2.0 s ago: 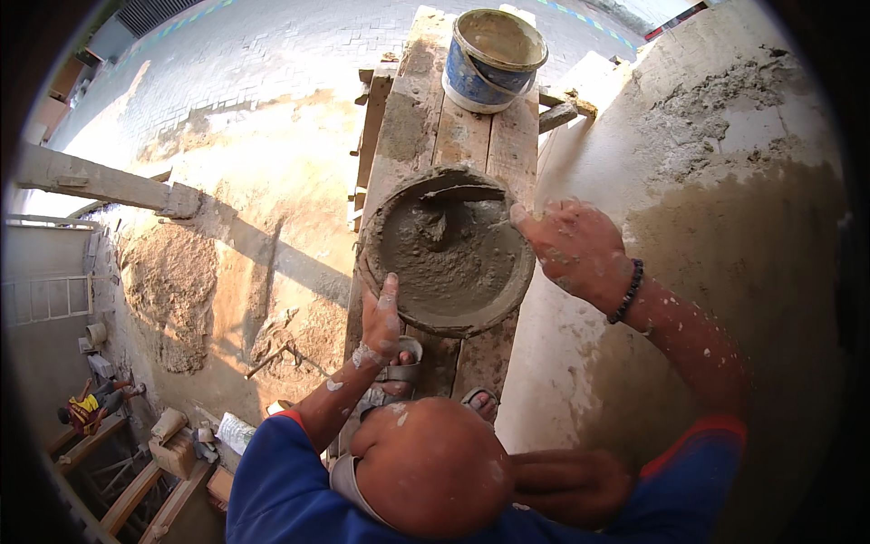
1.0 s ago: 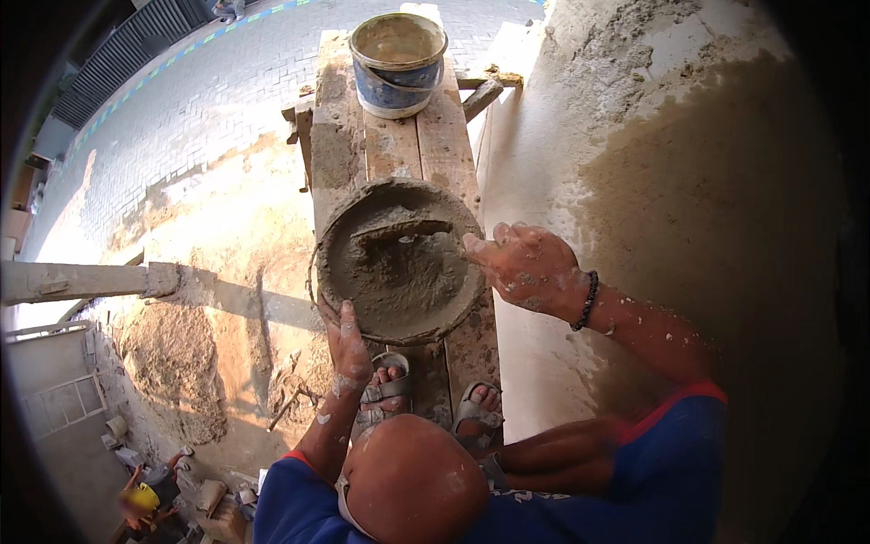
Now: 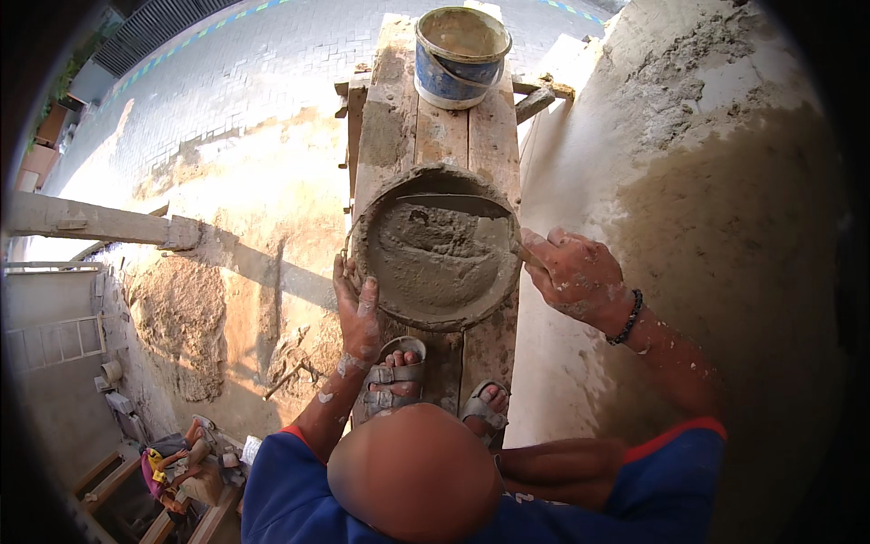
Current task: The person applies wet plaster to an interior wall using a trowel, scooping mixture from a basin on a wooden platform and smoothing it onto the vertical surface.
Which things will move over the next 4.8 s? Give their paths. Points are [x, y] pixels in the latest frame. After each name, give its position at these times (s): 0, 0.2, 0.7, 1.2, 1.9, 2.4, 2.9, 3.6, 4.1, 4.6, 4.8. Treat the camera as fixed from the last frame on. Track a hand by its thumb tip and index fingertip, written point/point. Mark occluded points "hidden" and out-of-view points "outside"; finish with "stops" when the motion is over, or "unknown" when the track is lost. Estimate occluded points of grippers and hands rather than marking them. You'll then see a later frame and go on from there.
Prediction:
metal trowel with wooden handle: [462, 211] [468, 188] [467, 256] [445, 251] [549, 232] [594, 267] [519, 165] [504, 210] [502, 205] [529, 187] [579, 241]
round mortar-coated basin: [438, 249] [430, 249] [431, 252] [435, 250] [449, 248] [500, 229] [468, 221] [484, 215] [473, 211] stops
left hand: [370, 281]/[344, 260] [366, 263]/[337, 242] [376, 266]/[358, 243] [364, 267]/[349, 245] [512, 205]/[508, 211] [527, 211]/[519, 203] [381, 161]/[358, 142] [432, 239]/[404, 211] [414, 229]/[404, 209] [420, 77]/[377, 65] [450, 36]/[433, 51]
right hand: [539, 271]/[524, 242] [517, 230]/[509, 221] [535, 266]/[540, 258] [508, 303]/[501, 281] [589, 300]/[592, 280] [612, 348]/[618, 326] [568, 212]/[568, 203] [555, 266]/[555, 245] [546, 245]/[541, 234] [583, 253]/[581, 229] [609, 315]/[619, 290]

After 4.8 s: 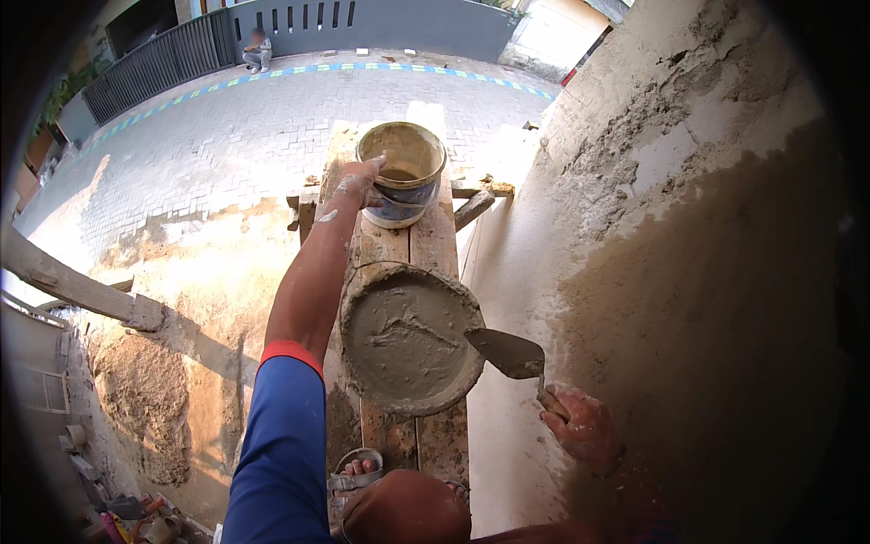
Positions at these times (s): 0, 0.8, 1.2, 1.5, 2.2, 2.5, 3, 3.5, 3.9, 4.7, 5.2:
metal trowel with wooden handle: [513, 355] [513, 370] [525, 379] [527, 381] [455, 303] [441, 312] [418, 358] [428, 290] [444, 332] [423, 358] [414, 308]
blue and white paint bucket: [400, 174] [431, 196] [440, 213] [448, 220] [420, 156] [372, 182] [369, 195] stops
left hand: [387, 156]/[373, 169] [373, 220]/[366, 159] [370, 245]/[358, 185] [378, 253]/[375, 196] [378, 170]/[371, 151] [348, 183]/[347, 183] [312, 225]/[307, 225] [347, 353]/[346, 347] [365, 361]/[362, 359] [371, 381]/[367, 375] [365, 390]/[360, 386]
right hand: [546, 417]/[555, 393] [533, 434]/[541, 414] [539, 441]/[546, 426] [539, 443]/[548, 429] [504, 347]/[503, 326] [464, 346]/[466, 349] [460, 372]/[460, 361] [491, 323]/[480, 307] [473, 351]/[477, 348] [492, 384]/[484, 364] [443, 335]/[440, 333]

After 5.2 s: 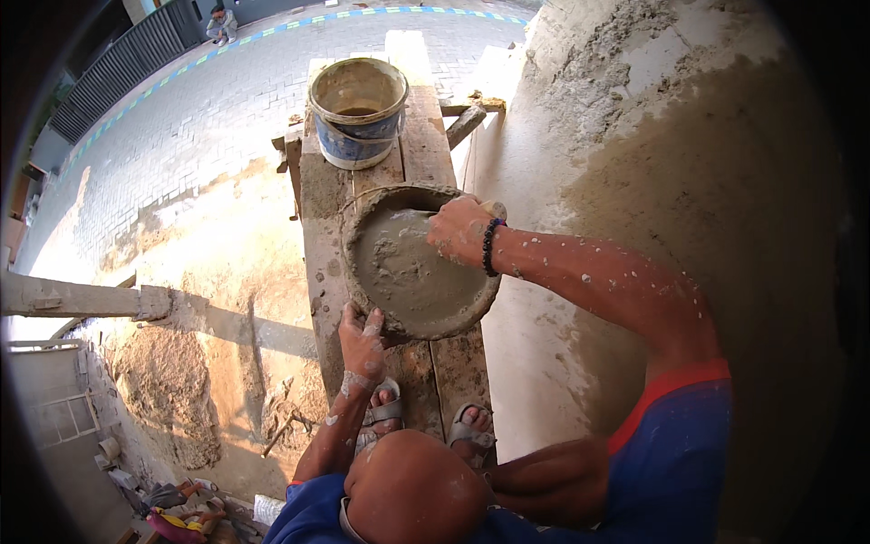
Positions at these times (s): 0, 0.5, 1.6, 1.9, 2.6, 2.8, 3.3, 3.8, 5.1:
metal trowel with wooden handle: [424, 218] [451, 281] [445, 225] [458, 265] [444, 204] [452, 233] [438, 261] [440, 263] [435, 299]
round mortar-coated basin: [421, 264] [433, 260] [428, 261] [433, 262] [428, 260] [429, 259] [429, 261] [422, 257] [428, 286]
left hand: [380, 310]/[375, 307] [390, 311]/[381, 299] [388, 310]/[381, 300] [395, 309]/[387, 297] [388, 310]/[380, 301] [390, 307]/[381, 297] [386, 311]/[377, 302] [388, 308]/[376, 295] [394, 336]/[376, 327]
right hand: [457, 243]/[454, 242] [483, 299]/[477, 291] [479, 261]/[472, 252] [478, 294]/[479, 284] [512, 232]/[496, 213] [484, 273]/[470, 262] [507, 300]/[498, 276] [476, 294]/[479, 291] [498, 326]/[499, 309]

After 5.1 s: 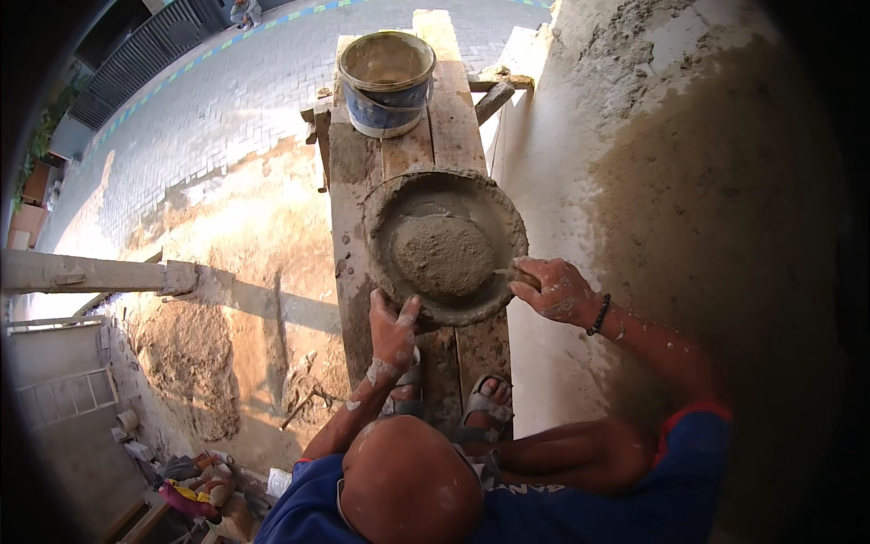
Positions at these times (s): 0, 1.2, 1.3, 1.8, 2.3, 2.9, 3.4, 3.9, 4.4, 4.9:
metal trowel with wooden handle: [453, 260] [668, 200] [598, 228] [449, 250] [571, 255] [550, 217] [443, 250] [529, 226] [646, 154] [446, 261]
round mortar-coated basin: [446, 249] [414, 243] [449, 244] [444, 247] [435, 248] [445, 243] [447, 248] [431, 247] [437, 246] [443, 249]
left hand: [411, 298]/[394, 290] [391, 297]/[378, 286] [410, 292]/[398, 282] [410, 295]/[395, 282] [402, 294]/[391, 282] [410, 293]/[396, 283] [413, 297]/[397, 287] [394, 297]/[381, 287] [404, 297]/[389, 288] [413, 297]/[396, 290]
right hand: [515, 288]/[517, 272] [700, 286]/[705, 257] [660, 286]/[661, 256] [515, 290]/[512, 266] [659, 334]/[662, 287] [626, 263]/[622, 232] [509, 286]/[500, 261] [608, 289]/[605, 253] [696, 229]/[693, 203] [504, 280]/[497, 260]

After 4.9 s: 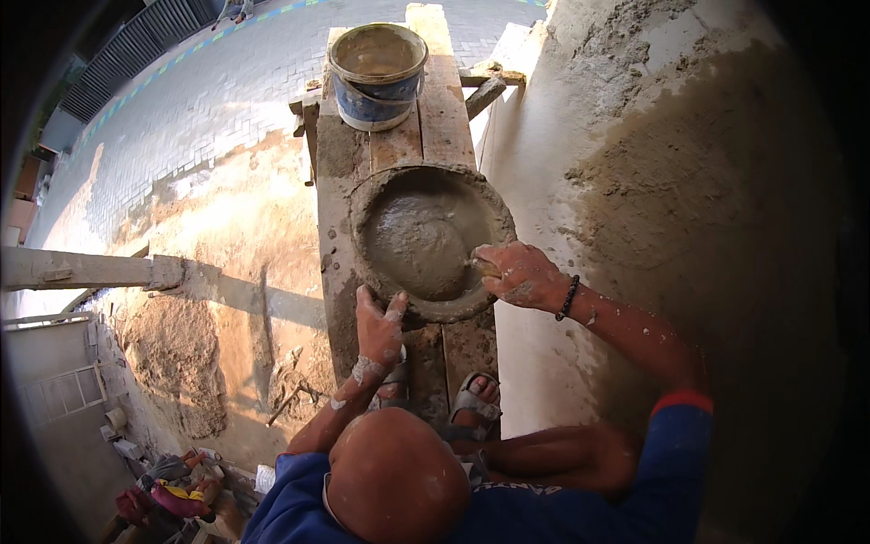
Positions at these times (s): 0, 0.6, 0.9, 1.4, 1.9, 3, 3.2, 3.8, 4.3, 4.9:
metal trowel with wooden handle: [435, 256] [611, 217] hidden [491, 200] [451, 242] [512, 211] [470, 207] [456, 255] [489, 245] [658, 299]
round mortar-coated basin: [432, 243] [406, 236] [448, 239] [438, 241] [418, 236] [430, 236] [429, 241] [421, 232] [424, 232] [431, 236]
left hand: [401, 292]/[383, 285] [362, 295]/[344, 281] [383, 288]/[366, 274] [405, 290]/[393, 286] [389, 290]/[374, 281] [401, 289]/[385, 277] [406, 293]/[388, 281] [388, 285]/[368, 272] [389, 285]/[372, 270] [388, 287]/[372, 277]
right hand: [494, 276]/[487, 255] [691, 302]/[677, 248] unknown

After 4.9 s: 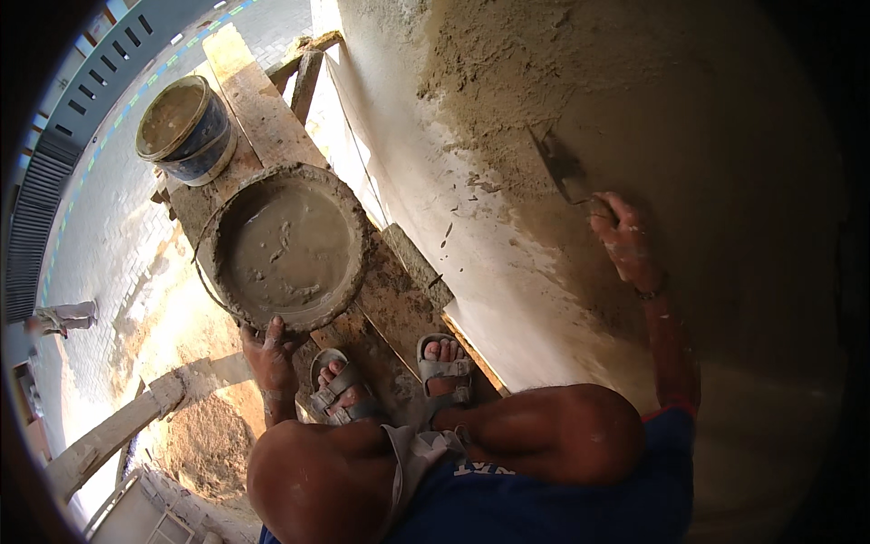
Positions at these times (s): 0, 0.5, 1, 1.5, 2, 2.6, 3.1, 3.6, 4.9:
metal trowel with wooden handle: [559, 166] [297, 183] [287, 253] [420, 189] outside [299, 263] [205, 195] hidden outside
left hand: [272, 322]/[262, 318] [285, 311]/[273, 310] [284, 319]/[272, 315] [266, 303]/[262, 295] [275, 298]/[281, 295] [286, 300]/[270, 293] [273, 302]/[258, 294] [274, 303]/[279, 300] [268, 297]/[270, 295]
right hand: [592, 221]/[592, 197] [387, 191]/[364, 169] [357, 259]/[339, 249] [652, 254]/[633, 169] [711, 70]/[683, 24] [341, 248]/[330, 231] [365, 196]/[334, 122] unknown

